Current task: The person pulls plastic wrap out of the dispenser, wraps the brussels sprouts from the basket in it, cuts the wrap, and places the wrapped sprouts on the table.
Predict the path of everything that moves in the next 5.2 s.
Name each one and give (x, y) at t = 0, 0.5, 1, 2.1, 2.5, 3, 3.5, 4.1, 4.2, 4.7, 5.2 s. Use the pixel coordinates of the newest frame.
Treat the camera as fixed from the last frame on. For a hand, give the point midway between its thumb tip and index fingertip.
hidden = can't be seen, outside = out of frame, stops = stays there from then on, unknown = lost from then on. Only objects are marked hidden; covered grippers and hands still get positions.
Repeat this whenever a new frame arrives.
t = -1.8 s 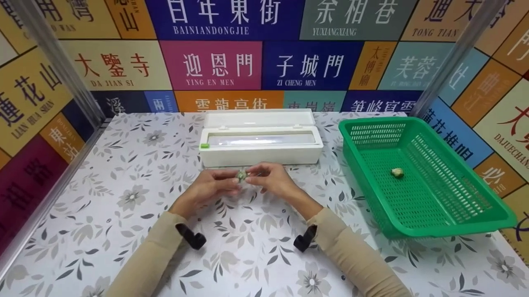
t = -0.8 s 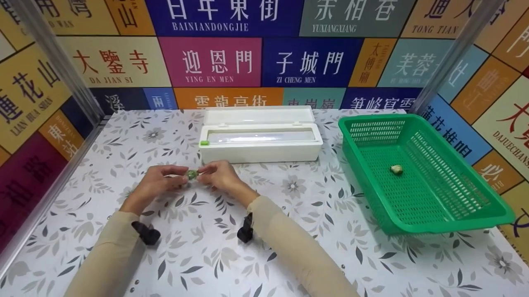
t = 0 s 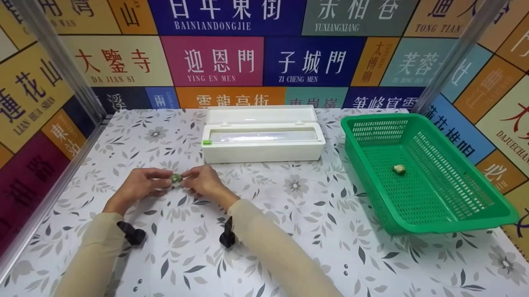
wrapped brussels sprout: (176, 178) (175, 178) (174, 179) (163, 183) (168, 180) (174, 176) (189, 172) (186, 173) (187, 174) (179, 176) (171, 183)
left hand: (177, 174) (177, 175) (177, 176) (174, 163) (173, 172) (181, 171) (194, 168) (191, 168) (191, 169) (182, 170) (175, 175)
right hand: (187, 177) (187, 178) (194, 179) (237, 151) (242, 152) (228, 161) (199, 169) (192, 173) (192, 173) (188, 173) (187, 179)

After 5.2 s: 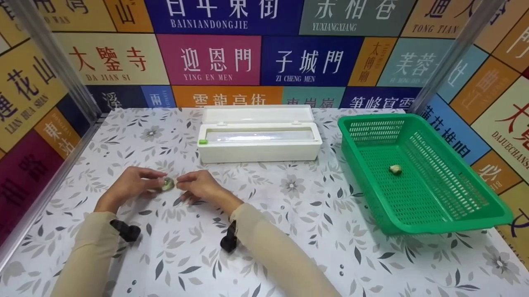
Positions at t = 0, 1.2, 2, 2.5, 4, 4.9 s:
left hand: (171, 175) (208, 140) (221, 134) (222, 139) (217, 118) (220, 120)
right hand: (183, 179) (262, 131) (306, 130) (307, 136) (309, 120) (308, 119)

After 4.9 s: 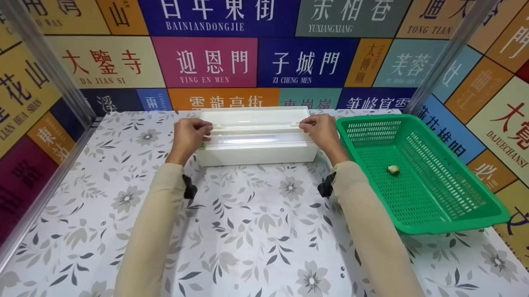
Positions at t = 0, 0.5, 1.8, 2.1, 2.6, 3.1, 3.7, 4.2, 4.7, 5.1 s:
clear plastic wrap sheet: (256, 133) (256, 128) (255, 116) (255, 110) (256, 100) (256, 95) (257, 105) (257, 125) (259, 155) (257, 174)
left hand: (217, 123) (214, 113) (207, 85) (204, 77) (199, 60) (197, 55) (196, 80) (195, 115) (206, 157) (208, 196)
right hand: (305, 121) (308, 113) (316, 91) (317, 81) (321, 61) (325, 54) (329, 74) (331, 105) (322, 158) (319, 188)

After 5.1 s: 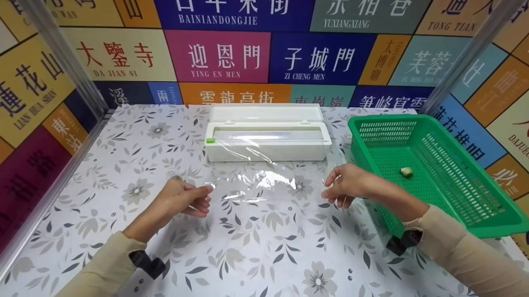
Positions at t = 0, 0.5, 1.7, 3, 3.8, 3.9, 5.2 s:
left hand: (217, 192) (221, 215) stops
right hand: (329, 188) (325, 193) (325, 207) (367, 148) (410, 126) (413, 126) (415, 153)

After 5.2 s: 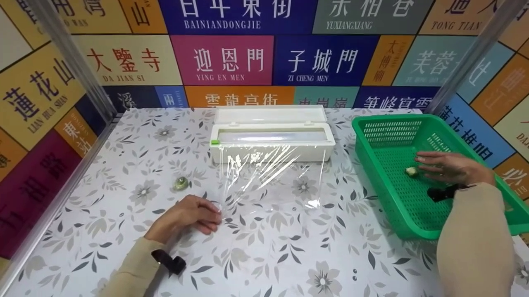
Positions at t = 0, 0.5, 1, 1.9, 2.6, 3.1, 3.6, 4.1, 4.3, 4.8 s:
brussels sprout with pale stem: (411, 172) (411, 172) (411, 171) (413, 157) (417, 122) (402, 101) (362, 104) (306, 125) (289, 134) (266, 162)
right hand: (420, 153) (419, 159) (417, 161) (420, 148) (425, 117) (410, 98) (369, 99) (313, 122) (296, 131) (273, 157)

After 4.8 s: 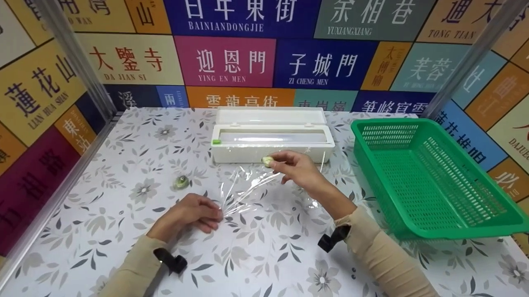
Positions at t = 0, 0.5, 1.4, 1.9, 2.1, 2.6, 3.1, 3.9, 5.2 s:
brussels sprout with pale stem: (269, 162) (270, 175) (270, 188) stops
left hand: (226, 210) (226, 209) (227, 207) (227, 207) (227, 207) (227, 207) (225, 203) (228, 203) (228, 187)
right hand: (275, 157) (274, 172) (276, 184) (293, 182) (306, 189) (320, 198) (324, 192) (324, 196) (322, 177)

